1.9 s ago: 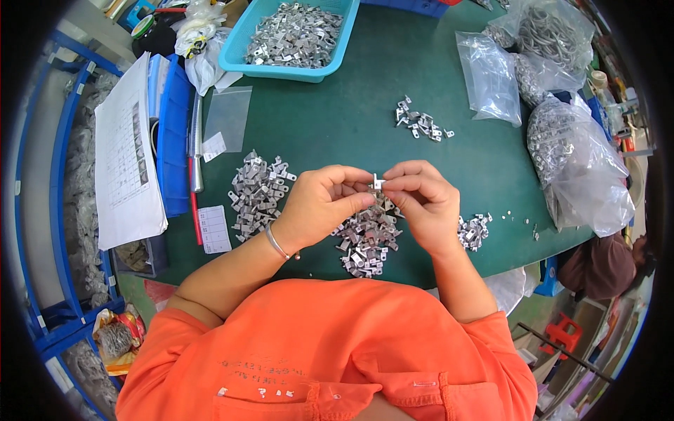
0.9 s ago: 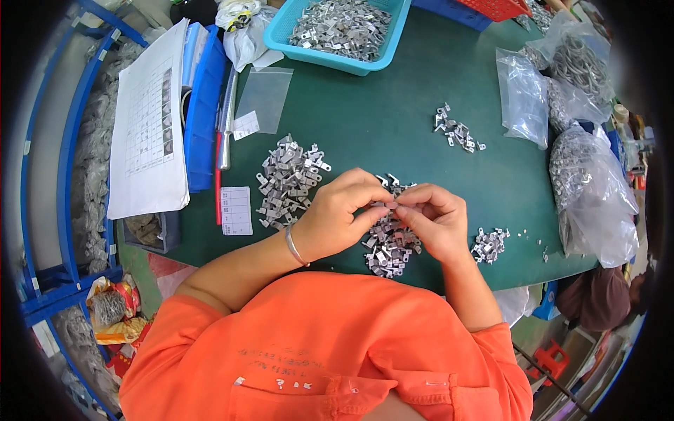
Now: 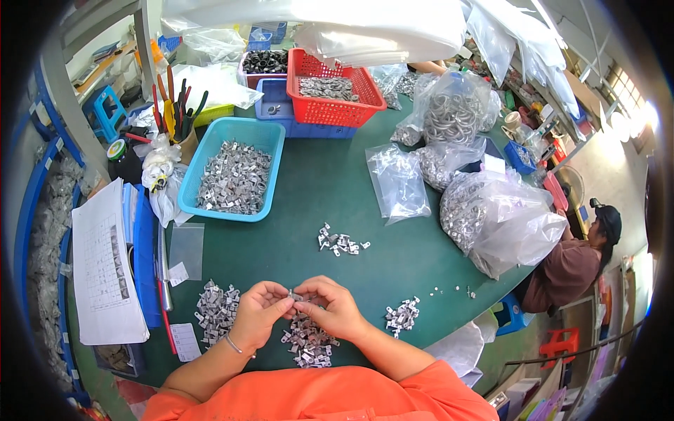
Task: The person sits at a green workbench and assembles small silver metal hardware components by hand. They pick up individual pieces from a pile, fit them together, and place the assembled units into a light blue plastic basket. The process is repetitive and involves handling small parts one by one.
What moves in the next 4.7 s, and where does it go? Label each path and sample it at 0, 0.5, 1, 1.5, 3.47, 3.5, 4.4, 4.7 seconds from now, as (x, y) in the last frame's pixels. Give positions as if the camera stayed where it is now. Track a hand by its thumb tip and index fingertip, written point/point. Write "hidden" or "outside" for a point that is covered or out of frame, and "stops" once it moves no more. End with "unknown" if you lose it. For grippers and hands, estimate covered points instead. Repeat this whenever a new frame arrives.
left hand: (289, 299)/(285, 292) (297, 306)/(295, 291) (298, 304)/(293, 291) (294, 304)/(290, 289) (302, 316)/(298, 299) (302, 316)/(298, 299) (301, 316)/(297, 305) (296, 314)/(295, 306)
right hand: (299, 303)/(297, 290) (305, 297)/(308, 292) (305, 294)/(305, 291) (279, 268)/(273, 264) (316, 298)/(309, 299) (316, 299)/(310, 299) (314, 314)/(315, 300) (315, 315)/(317, 303)

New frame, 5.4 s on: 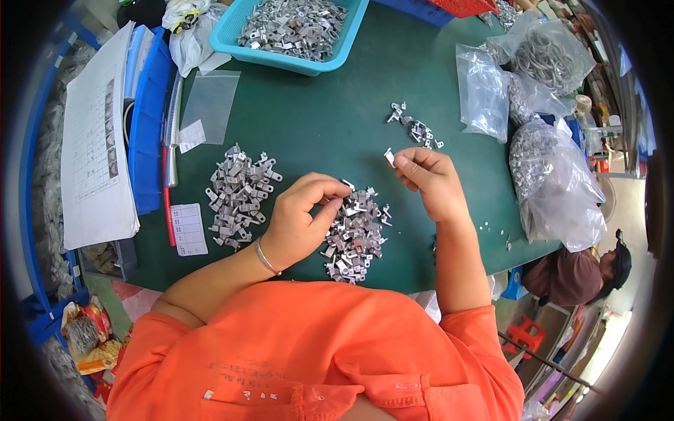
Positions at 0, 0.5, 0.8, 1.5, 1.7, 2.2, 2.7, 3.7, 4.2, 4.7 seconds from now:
small silver metal bracket: (391, 158) (360, 197) (344, 189) hidden hidden hidden hidden hidden hidden hidden
small silver metal bracket: hidden hidden hidden (387, 164) (385, 177) (347, 184) (344, 194) hidden hidden hidden
small silver metal bracket: hidden hidden hidden hidden hidden hidden hidden (405, 121) (353, 188) (353, 200)
left hand: (336, 200)/(344, 191) (341, 205)/(346, 192) (338, 198)/(338, 181) (333, 202)/(337, 190) (344, 204)/(343, 187) (338, 197)/(339, 185) (335, 197)/(339, 181) (344, 214)/(348, 212) (344, 205)/(347, 177) (346, 209)/(349, 190)
right hand: (397, 156)/(391, 161) (374, 188)/(370, 183) (374, 150)/(373, 144) (398, 166)/(392, 159) (394, 181)/(389, 174) (399, 117)/(399, 109) (383, 186)/(376, 174) (414, 139)/(404, 129) (365, 191)/(363, 175) (369, 213)/(363, 203)

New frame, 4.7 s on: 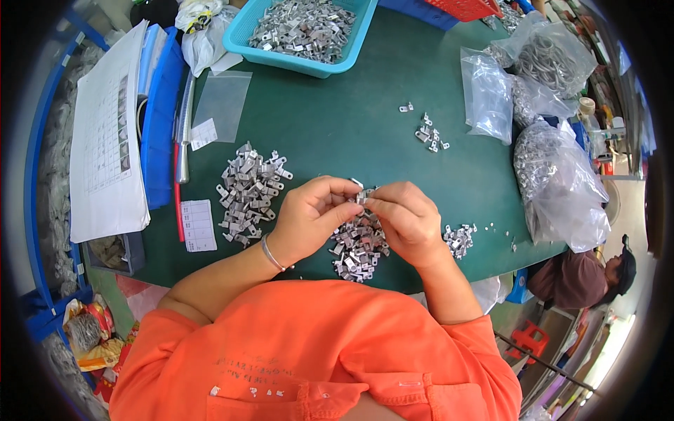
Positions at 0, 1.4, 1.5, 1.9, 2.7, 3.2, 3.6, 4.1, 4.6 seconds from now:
small silver metal bracket: (405, 107) (361, 211) (358, 209) (370, 209) hidden hidden hidden hidden hidden
small silver metal bracket: hidden hidden hidden hidden (411, 159) (364, 201) (334, 194) hidden hidden
left hand: (355, 207)/(358, 188) (358, 218)/(361, 191) (359, 215)/(359, 196) (358, 211)/(364, 202) (343, 197)/(345, 192) (352, 205)/(357, 193) (328, 180)/(330, 174) (349, 169)/(355, 163) (362, 181)/(364, 167)
right hand: (377, 211)/(372, 201) (378, 208)/(371, 206) (376, 213)/(368, 209) (384, 204)/(373, 200) (421, 155)/(416, 155) (377, 206)/(375, 202) (415, 153)/(412, 146) (379, 169)/(376, 162) (387, 176)/(389, 170)

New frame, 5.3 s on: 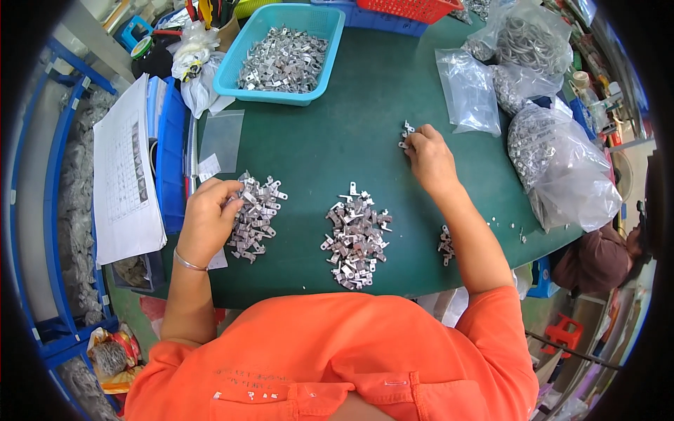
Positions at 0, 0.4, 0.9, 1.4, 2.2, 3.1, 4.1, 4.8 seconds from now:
small silver metal bracket: hidden (380, 184) (364, 207) (370, 205) hidden hidden hidden hidden
small silver metal bracket: hidden hidden hidden hidden hidden (378, 207) (340, 194) hidden
left hand: (237, 201)/(238, 187) (352, 199)/(355, 186) (359, 196)/(363, 193) (356, 200)/(360, 195) (253, 193)/(253, 188) (371, 214)/(374, 202) (350, 201)/(355, 193) (353, 193)/(356, 176)
right hand: (411, 148)/(409, 141) (386, 193)/(401, 164) (371, 205)/(372, 196) (372, 215)/(379, 196) (413, 143)/(413, 138) (386, 210)/(390, 208) (408, 140)/(410, 134) (383, 169)/(373, 167)

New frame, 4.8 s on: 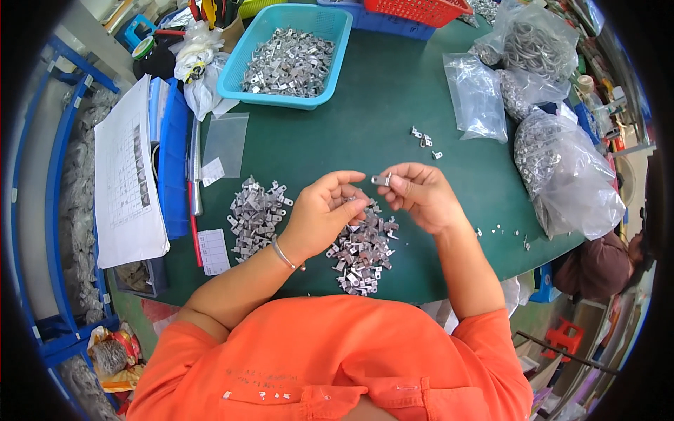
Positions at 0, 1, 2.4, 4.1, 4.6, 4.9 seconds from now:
small silver metal bracket: (381, 179) (369, 207) (335, 194) hidden hidden hidden
left hand: (361, 201)/(365, 183) (355, 201)/(359, 196) (343, 196)/(348, 181) (333, 183)/(343, 178) (315, 180)/(327, 177) (325, 185)/(336, 184)
right hand: (392, 177)/(382, 174) (387, 203)/(379, 191) (434, 152)/(435, 144) (343, 193)/(336, 185) (363, 137)/(355, 128) (421, 148)/(424, 143)

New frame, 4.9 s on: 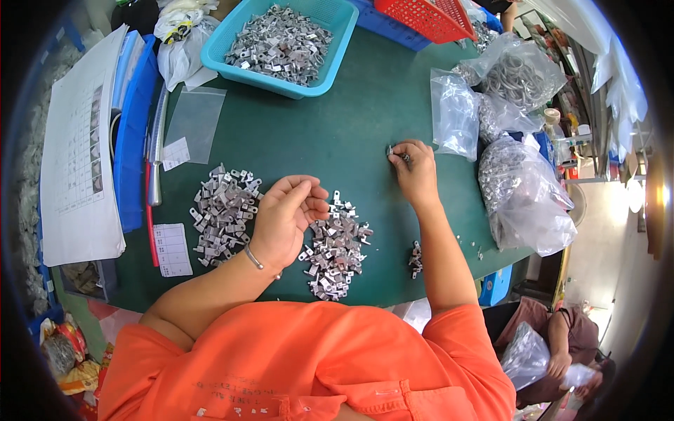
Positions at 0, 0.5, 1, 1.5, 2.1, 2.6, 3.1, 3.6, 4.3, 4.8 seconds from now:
small silver metal bracket: (404, 157) (343, 198) (345, 204) (267, 189) hidden hidden hidden hidden hidden hidden
small silver metal bracket: hidden hidden hidden hidden (409, 164) (376, 190) (347, 188) hidden hidden hidden
small silver metal bracket: hidden hidden hidden hidden (400, 162) (400, 162) (400, 162) (361, 180) (364, 250) (370, 237)
left hand: (303, 183)/(315, 183) (330, 198)/(335, 192) (329, 203)/(335, 196) (315, 191)/(325, 186) (318, 189)/(325, 185) (317, 192)/(322, 190) (313, 190)/(324, 189) (311, 223)/(317, 218) (346, 239)/(348, 228) (350, 232)/(354, 224)
right hand: (395, 155)/(399, 150) (352, 201)/(362, 192) (364, 199)/(353, 192) (285, 193)/(279, 188) (406, 164)/(406, 155) (380, 188)/(377, 182) (348, 200)/(349, 193) (359, 181)/(362, 172) (355, 244)/(359, 226) (364, 237)/(365, 220)

